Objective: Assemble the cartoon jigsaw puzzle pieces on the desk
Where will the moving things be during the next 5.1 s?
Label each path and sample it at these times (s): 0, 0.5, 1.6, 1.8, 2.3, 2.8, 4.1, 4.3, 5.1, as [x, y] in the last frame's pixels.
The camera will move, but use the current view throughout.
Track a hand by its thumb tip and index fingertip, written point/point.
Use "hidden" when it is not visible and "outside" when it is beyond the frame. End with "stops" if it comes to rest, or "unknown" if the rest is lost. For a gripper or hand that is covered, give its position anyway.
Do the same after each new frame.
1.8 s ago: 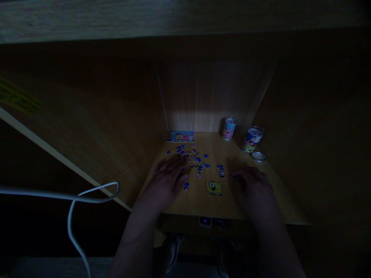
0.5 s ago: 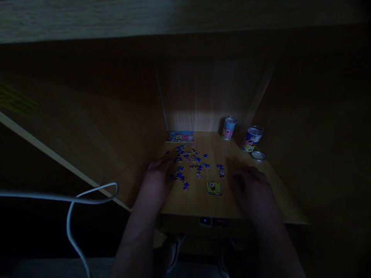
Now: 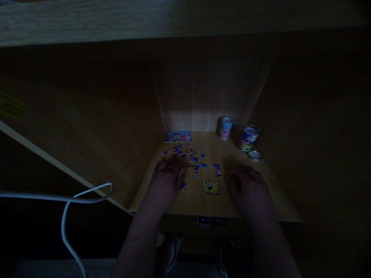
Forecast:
small blue-backed jigsaw piece: hidden hidden [207, 182] [211, 183] [216, 183] [217, 180] hidden hidden hidden
left hand: [182, 170]/[187, 163] [177, 169]/[183, 167] [203, 181]/[208, 181] [207, 184]/[215, 183] [210, 191]/[214, 190] [217, 204]/[220, 201] [218, 205]/[218, 205] [217, 205]/[219, 204] [212, 197]/[212, 181]
right hand: [233, 178]/[229, 176] [232, 178]/[229, 176] [225, 180]/[221, 178] [219, 186]/[215, 185] [222, 182]/[220, 183] [223, 181]/[219, 182] [225, 183]/[214, 184] [226, 183]/[215, 181] [226, 180]/[217, 173]

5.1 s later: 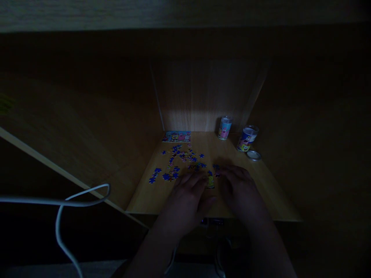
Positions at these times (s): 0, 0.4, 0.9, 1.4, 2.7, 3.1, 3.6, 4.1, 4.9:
small yellow jigsaw piece: hidden hidden hidden hidden hidden hidden hidden [192, 168] [197, 183]
left hand: [212, 197]/[212, 181] [191, 176]/[186, 162] [194, 175]/[188, 160] [192, 170]/[184, 155] [197, 171]/[189, 155] [183, 167]/[186, 158] [182, 167]/[183, 166] [187, 171]/[189, 172] [195, 180]/[201, 181]
right hand: [225, 180]/[217, 173] [224, 180]/[215, 174] [221, 180]/[214, 177] [220, 180]/[214, 178] [220, 181]/[214, 181] [222, 182]/[216, 181] [222, 182]/[216, 182] [220, 184]/[212, 180] [218, 190]/[208, 191]

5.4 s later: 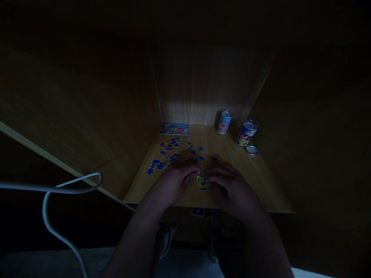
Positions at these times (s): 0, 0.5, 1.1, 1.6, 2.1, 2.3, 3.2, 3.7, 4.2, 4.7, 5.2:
left hand: [197, 175]/[203, 175] [196, 175]/[201, 177] [194, 179]/[202, 185] [166, 169]/[174, 163] [166, 198]/[175, 197] [179, 211]/[185, 201] [168, 185]/[179, 188] [163, 182]/[169, 185] [165, 187]/[168, 188] [200, 181]/[205, 181] [196, 172]/[201, 168]
right hand: [214, 185]/[204, 185] [215, 185]/[204, 185] [215, 185]/[204, 185] [215, 185]/[205, 185] [214, 184]/[204, 184] [214, 184]/[204, 184] [214, 183]/[205, 184] [214, 184]/[205, 183] [214, 183]/[205, 183] [213, 182]/[206, 181] [215, 176]/[214, 179]

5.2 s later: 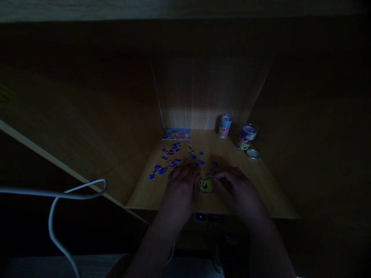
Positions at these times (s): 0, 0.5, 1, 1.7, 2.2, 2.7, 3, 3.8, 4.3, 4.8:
left hand: [197, 177]/[203, 173] [190, 176]/[190, 163] [196, 182]/[199, 167] [205, 195]/[211, 193] [206, 196]/[210, 195] [205, 196]/[211, 193] [205, 196]/[212, 194] [203, 194]/[210, 193] [204, 195]/[209, 195] [203, 193]/[209, 192]
right hand: [216, 180]/[215, 183] [215, 182]/[214, 185] [214, 182]/[213, 186] [216, 181]/[211, 181] [216, 184]/[207, 183] [211, 185]/[208, 187] [211, 184]/[208, 186] [210, 185]/[208, 187] [209, 185]/[205, 186] [208, 185]/[205, 184]

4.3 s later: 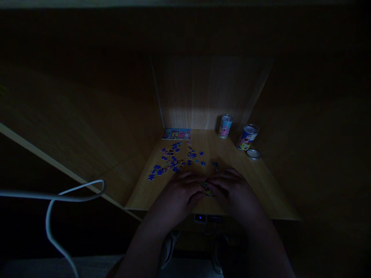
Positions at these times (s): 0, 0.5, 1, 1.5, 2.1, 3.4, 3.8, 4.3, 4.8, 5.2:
assembled yellow cartoon puzzle section: [207, 188] [207, 186] [206, 186] [207, 186] [208, 187] [208, 186] [208, 186] [207, 185] [205, 182] [203, 178]
left hand: [204, 196]/[210, 196] [204, 194]/[209, 193] [204, 194]/[208, 193] [202, 193]/[208, 192] [202, 194]/[208, 194] [204, 193]/[212, 191] [202, 193]/[210, 190] [202, 192]/[209, 190] [200, 188]/[207, 186] [198, 185]/[205, 183]
right hand: [209, 185]/[205, 187] [208, 186]/[205, 185] [208, 188]/[202, 184] [211, 185]/[204, 185] [219, 183]/[209, 183] [217, 184]/[206, 179] [217, 184]/[206, 182] [222, 179]/[215, 174] [221, 176]/[218, 175] [217, 177]/[217, 171]

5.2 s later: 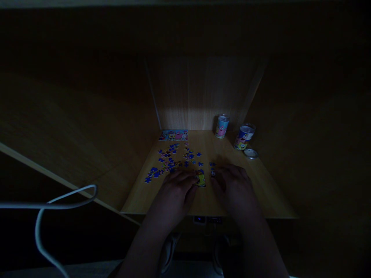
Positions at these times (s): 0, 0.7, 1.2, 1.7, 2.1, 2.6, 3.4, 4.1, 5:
assembled yellow cartoon puzzle section: [200, 180] [207, 191] [205, 189] [214, 186] stops
left hand: [195, 187]/[202, 185] [201, 198]/[209, 198] [199, 193]/[208, 181] [198, 192]/[204, 183] [198, 194]/[204, 184] [199, 190]/[205, 184] [197, 189]/[208, 180] [195, 186]/[205, 180] [196, 189]/[207, 184]
right hand: [214, 178]/[214, 172] [216, 176]/[216, 176] [207, 186]/[208, 186] [218, 181]/[220, 186] [219, 179]/[220, 182] [216, 178]/[214, 175] [208, 186]/[207, 183] [206, 188]/[206, 184] [206, 188]/[206, 185]

